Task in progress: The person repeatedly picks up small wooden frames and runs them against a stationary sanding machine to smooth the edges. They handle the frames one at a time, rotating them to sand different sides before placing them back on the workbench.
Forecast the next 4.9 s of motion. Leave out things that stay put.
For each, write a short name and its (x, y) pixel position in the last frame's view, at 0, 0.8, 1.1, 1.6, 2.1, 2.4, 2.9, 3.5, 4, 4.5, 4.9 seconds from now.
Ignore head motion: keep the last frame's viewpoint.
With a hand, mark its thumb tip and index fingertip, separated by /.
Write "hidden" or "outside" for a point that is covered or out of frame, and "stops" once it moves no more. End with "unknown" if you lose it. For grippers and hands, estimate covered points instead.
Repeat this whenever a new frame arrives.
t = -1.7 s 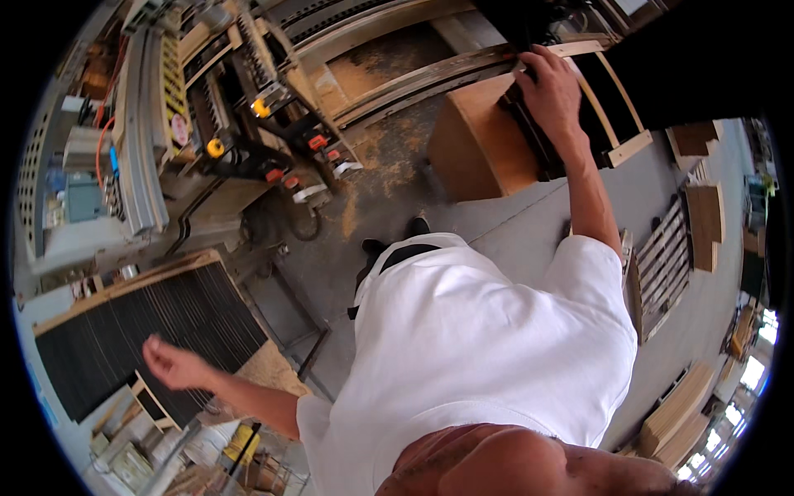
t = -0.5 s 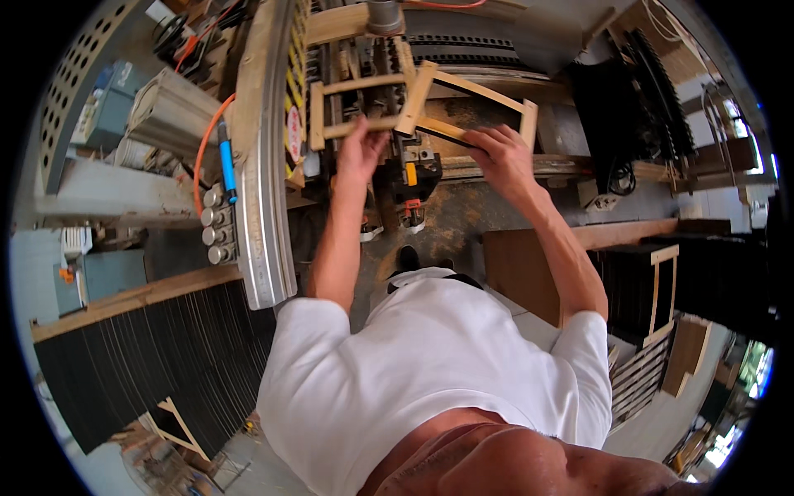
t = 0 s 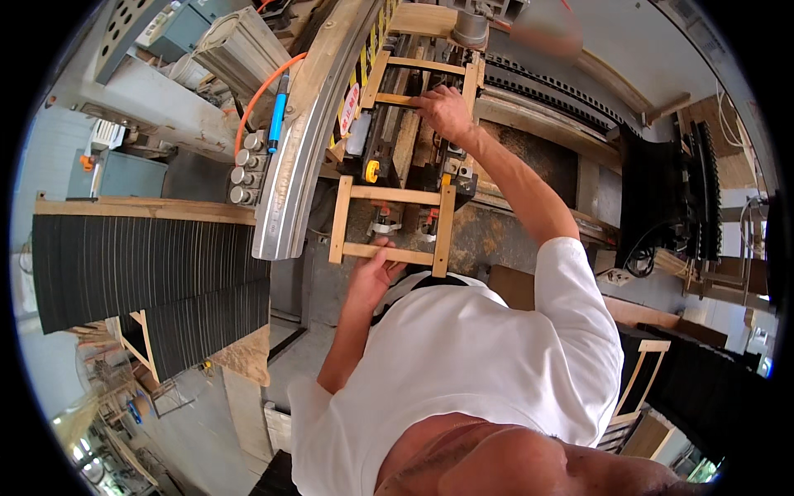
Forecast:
small wooden frame: (392, 224) (374, 271) (371, 274) (307, 328) (154, 384) (138, 324) (133, 350) stops
small wooden frame: (422, 84) (421, 60) (417, 58) (421, 60) (428, 59) (428, 59) (428, 59) (428, 59) (428, 59) (430, 61) (419, 155)
small wooden frame: (639, 379) (639, 379) (639, 379) (639, 379) (639, 379) (639, 379) (639, 379) (639, 379) (639, 380) (625, 262) (463, 107)
left hand: (382, 251)/(386, 240) (373, 282)/(373, 276) (373, 284)/(371, 277) (320, 341)/(308, 331) (153, 402)/(153, 391) (128, 342)/(135, 337) (150, 349)/(133, 343) (142, 342)/(127, 338) (398, 177)/(394, 165) (412, 64)/(411, 71) (406, 171)/(411, 163)
right hand: (423, 110)/(413, 100) (425, 78)/(414, 70) (424, 77)/(415, 71) (429, 73)/(422, 67) (375, 164)/(370, 153) (394, 262)/(390, 251) (438, 280)/(438, 268) (572, 321)/(582, 310) (624, 385)/(634, 380) (601, 304)/(611, 292) (466, 141)/(462, 127)

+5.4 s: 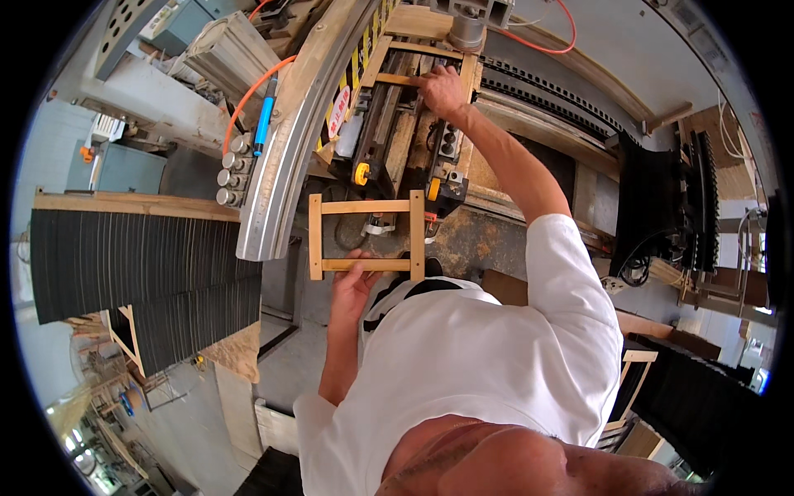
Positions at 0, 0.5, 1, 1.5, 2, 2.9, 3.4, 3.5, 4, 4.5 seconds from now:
small wooden frame: (366, 236) (345, 267) (342, 276) (211, 372) (129, 316) (119, 322) (122, 338) stops
small wooden frame: (419, 69) (424, 61) (420, 60) (416, 57) (428, 63) (428, 63) (428, 63) (428, 63) (428, 63) (423, 98)
small wooden frame: (630, 388) (630, 388) (630, 388) (630, 388) (630, 388) (630, 388) (630, 388) (630, 388) (629, 382) (558, 187)
left hand: (359, 264)/(359, 252) (344, 285)/(343, 278) (346, 298)/(341, 290) (218, 403)/(208, 389) (116, 344)/(122, 337) (134, 330)/(124, 319) (225, 309)/(213, 292) (301, 277)/(294, 258) (409, 101)/(406, 101) (405, 106)/(412, 102)
right hand: (426, 91)/(415, 81) (426, 82)/(416, 73) (425, 80)/(418, 72) (415, 71)/(414, 58) (366, 215)/(363, 206) (459, 285)/(459, 276) (601, 348)/(613, 341) (613, 365)/(625, 361) (610, 392)/(619, 388) (544, 227)/(549, 216)

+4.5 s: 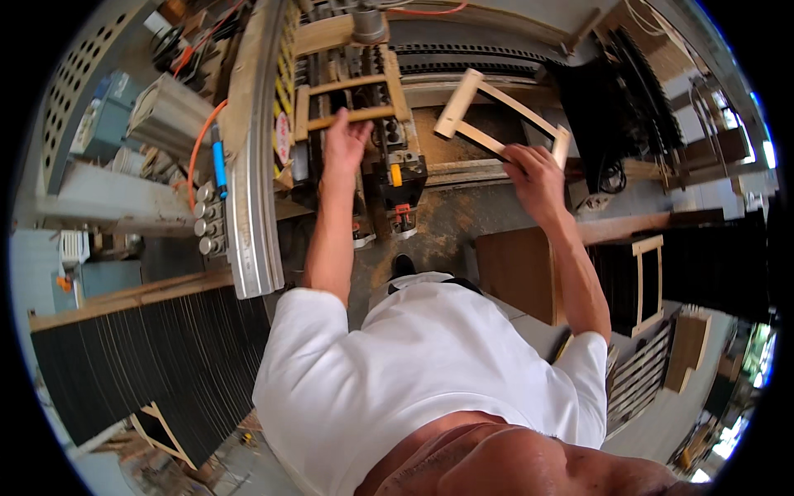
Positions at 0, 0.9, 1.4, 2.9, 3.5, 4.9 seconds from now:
small wooden frame: (351, 100) (344, 288) (350, 296) (154, 411) (155, 436) (159, 439)
small wooden frame: (504, 123) (337, 68) (333, 68) (338, 80) (338, 80) (341, 68)
small wooden frame: (648, 285) (648, 285) (648, 285) (648, 285) (648, 285) (587, 177)
left hand: (338, 114)/(343, 109) (348, 306)/(345, 299) (352, 308)/(351, 302) (151, 435)/(157, 432) (158, 409)/(143, 409) (324, 78)/(328, 82)
right hand: (508, 164)/(507, 152) (350, 88)/(343, 85) (345, 86)/(339, 83) (386, 256)/(382, 248) (445, 253)/(441, 246) (586, 231)/(589, 218)

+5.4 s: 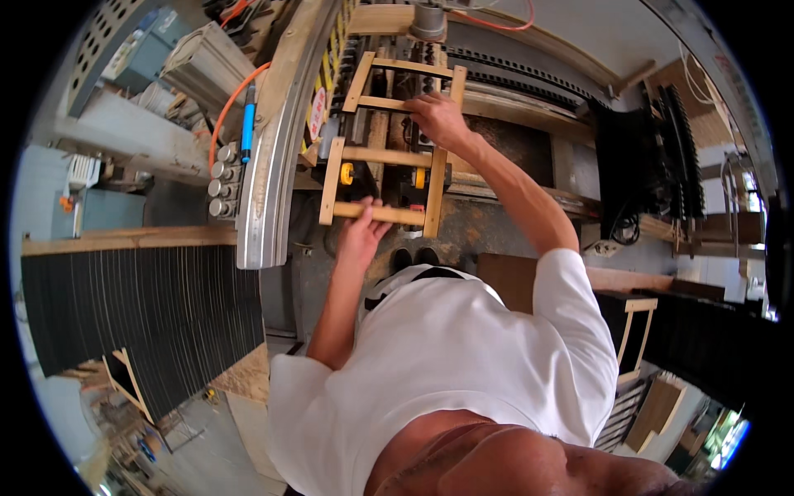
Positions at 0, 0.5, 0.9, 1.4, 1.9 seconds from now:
small wooden frame: (383, 186) (350, 256) (351, 266) (337, 282) (212, 417)
small wooden frame: (404, 89) (387, 57) stops
left hand: (368, 207)/(372, 198) (343, 284)/(341, 277) (344, 286)/(344, 282) (338, 301)/(332, 297) (221, 433)/(215, 427)
right hand: (418, 117)/(410, 106) (399, 82)/(387, 74) (397, 79)/(387, 73) (395, 77)/(388, 72) (395, 70)/(389, 60)

